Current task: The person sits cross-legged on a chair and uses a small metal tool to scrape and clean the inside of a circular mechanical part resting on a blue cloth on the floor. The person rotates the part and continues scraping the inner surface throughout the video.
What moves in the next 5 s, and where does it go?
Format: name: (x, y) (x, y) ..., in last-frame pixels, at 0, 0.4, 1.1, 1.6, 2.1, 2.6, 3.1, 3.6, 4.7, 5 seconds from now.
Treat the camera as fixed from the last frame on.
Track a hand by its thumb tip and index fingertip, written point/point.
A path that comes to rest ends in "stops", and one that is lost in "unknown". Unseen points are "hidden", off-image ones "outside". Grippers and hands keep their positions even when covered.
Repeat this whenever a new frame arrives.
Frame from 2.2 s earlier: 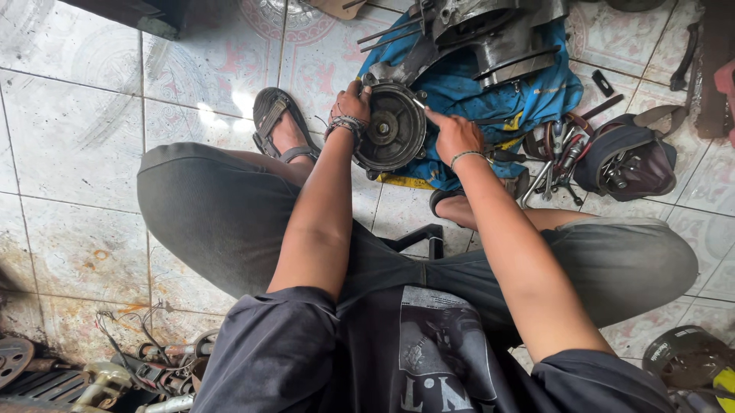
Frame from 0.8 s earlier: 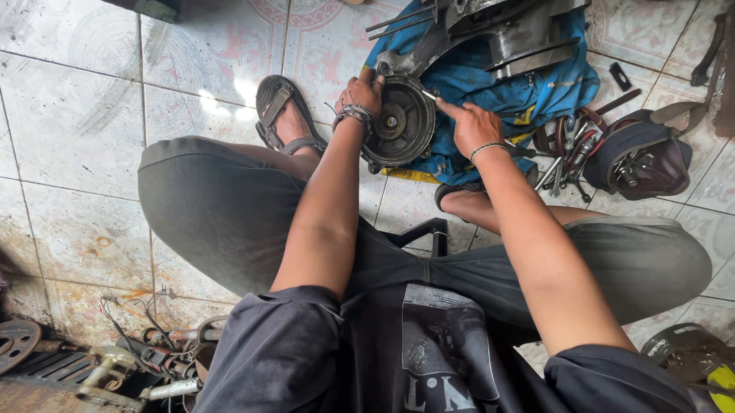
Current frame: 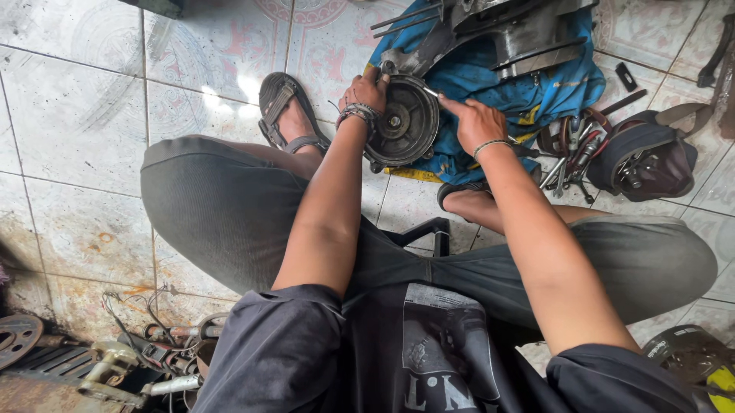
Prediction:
small metal scraping tool: (433, 93) (435, 98) (440, 127) (440, 131) (440, 126) (439, 132) (439, 143) (440, 151) (435, 109) (447, 135)
left hand: (387, 75)/(379, 72) (386, 75)/(379, 73) (387, 75)/(379, 75) (384, 80)/(378, 76) (381, 80)/(374, 77) (380, 82)/(373, 80) (375, 85)/(368, 85) (372, 91)/(364, 92) (372, 95)/(363, 97) (380, 115)/(361, 106)
right hand: (472, 119)/(441, 96) (469, 127)/(440, 102) (451, 154)/(441, 131) (447, 158)/(440, 136) (447, 149)/(439, 126) (449, 158)/(439, 136) (442, 167)/(439, 145) (440, 173)/(436, 153) (448, 137)/(438, 111) (451, 149)/(442, 128)

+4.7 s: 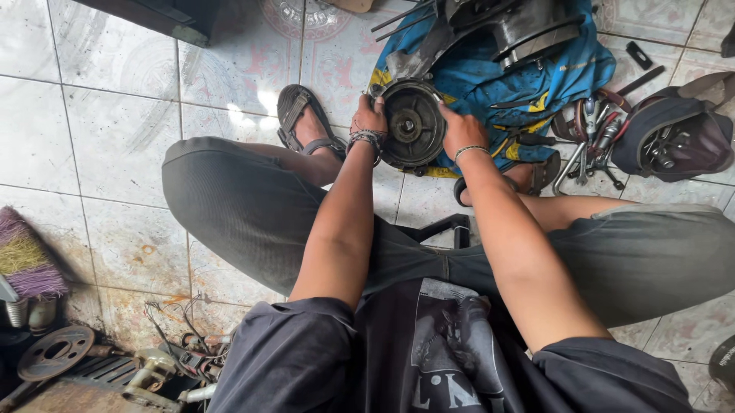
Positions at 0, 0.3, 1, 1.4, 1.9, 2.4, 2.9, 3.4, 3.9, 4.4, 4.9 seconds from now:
small metal scraping tool: (439, 101) (454, 126) (451, 138) (446, 133) (449, 139) (442, 134) (444, 133) (446, 135) (442, 130) (449, 128) (447, 120)
left hand: (380, 97)/(372, 101) (389, 117)/(372, 111) (395, 129)/(378, 122) (394, 134)/(378, 128) (393, 133)/(378, 129) (394, 137)/(379, 132) stops
right hand: (453, 126)/(442, 103) (458, 139)/(448, 121) (449, 156)/(450, 139) (446, 148)/(446, 132) (450, 157)/(447, 139) (445, 149)/(449, 128) (446, 148)/(445, 130) (448, 155)/(450, 134) (445, 145)/(444, 127) (450, 147)/(447, 127) (448, 142)/(443, 122)

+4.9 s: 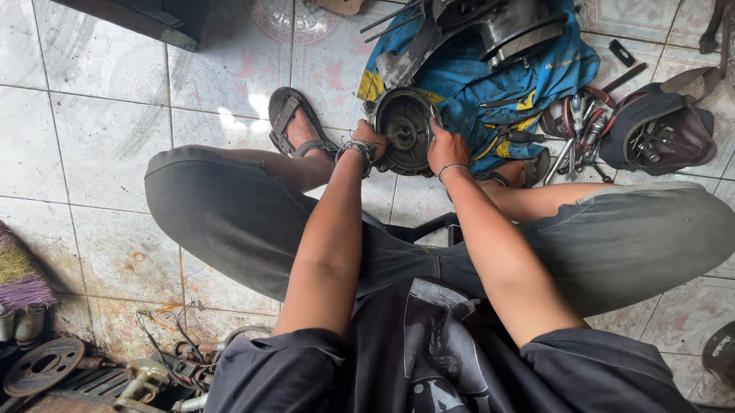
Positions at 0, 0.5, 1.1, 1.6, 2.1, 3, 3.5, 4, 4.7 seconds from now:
small metal scraping tool: (435, 116) (434, 112) (426, 105) (434, 110) (424, 104) (430, 110) (436, 131) (435, 126) (433, 119)

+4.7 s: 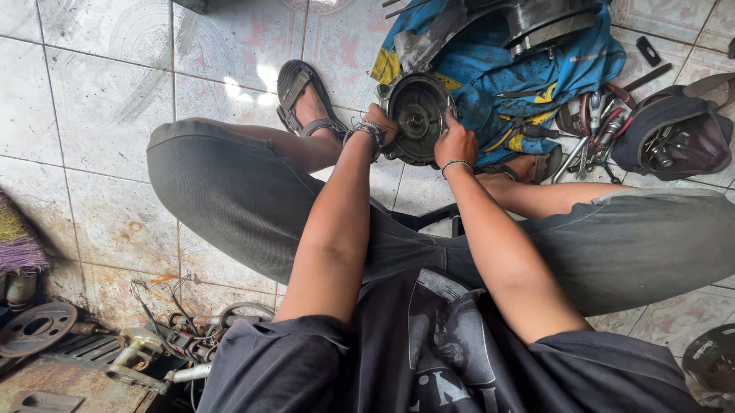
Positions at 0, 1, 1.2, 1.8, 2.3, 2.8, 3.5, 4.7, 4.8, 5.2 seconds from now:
right hand: (448, 128)/(446, 108) (448, 128)/(447, 107) (448, 129)/(447, 108) (449, 127)/(447, 105) (449, 126)/(447, 105) (453, 132)/(450, 113) (456, 125)/(448, 104) (445, 113)/(441, 94) stops

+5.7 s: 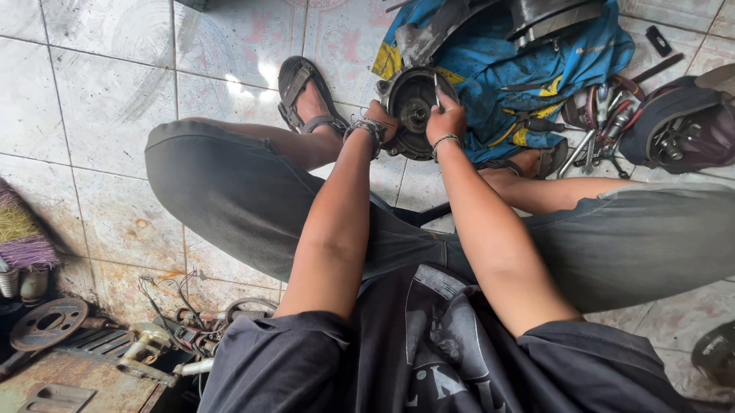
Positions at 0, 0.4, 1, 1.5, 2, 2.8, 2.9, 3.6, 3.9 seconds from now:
small metal scraping tool: (438, 92) (437, 93) (445, 100) (442, 94) (437, 91) (445, 95) (457, 102) (451, 88) (444, 78)
left hand: (404, 117)/(382, 112) (404, 118)/(383, 113) (401, 119)/(382, 113) (401, 118)/(381, 114) (401, 119)/(382, 113) (400, 121)/(380, 113) (403, 120)/(382, 112) (394, 106)/(389, 106) (386, 104)/(391, 103)
right hand: (435, 106)/(436, 87) (436, 105)/(437, 89) (444, 116)/(448, 100) (439, 109)/(442, 91) (437, 104)/(441, 85) (448, 105)/(443, 90) (466, 114)/(457, 97) (464, 98)/(450, 87) (456, 87)/(444, 78)

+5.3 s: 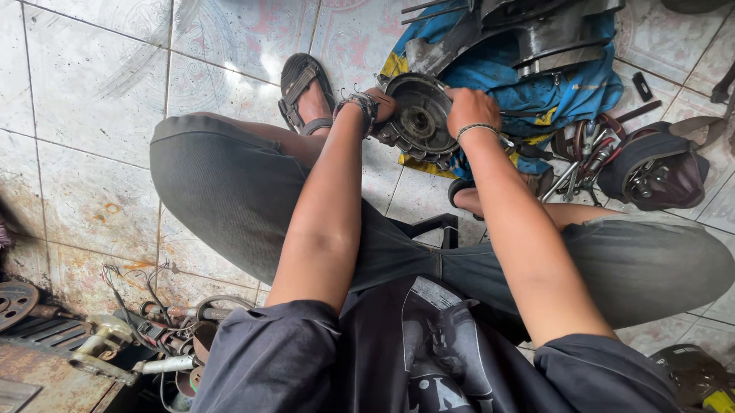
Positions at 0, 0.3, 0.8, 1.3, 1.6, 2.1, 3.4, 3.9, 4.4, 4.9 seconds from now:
left hand: (387, 103)/(375, 111) (388, 100)/(377, 107) (390, 98)/(377, 101) (389, 94)/(379, 100) (393, 99)/(386, 100) (388, 106)/(382, 110) (389, 108)/(382, 111) (392, 99)/(387, 105) (385, 101)/(379, 103) (380, 96)/(370, 101)
right hand: (455, 96)/(445, 95) (465, 103)/(451, 97) (458, 102)/(443, 90) (461, 92)/(454, 91) (462, 104)/(452, 94) (464, 109)/(450, 88) (466, 106)/(452, 89) (458, 100)/(446, 88) stops

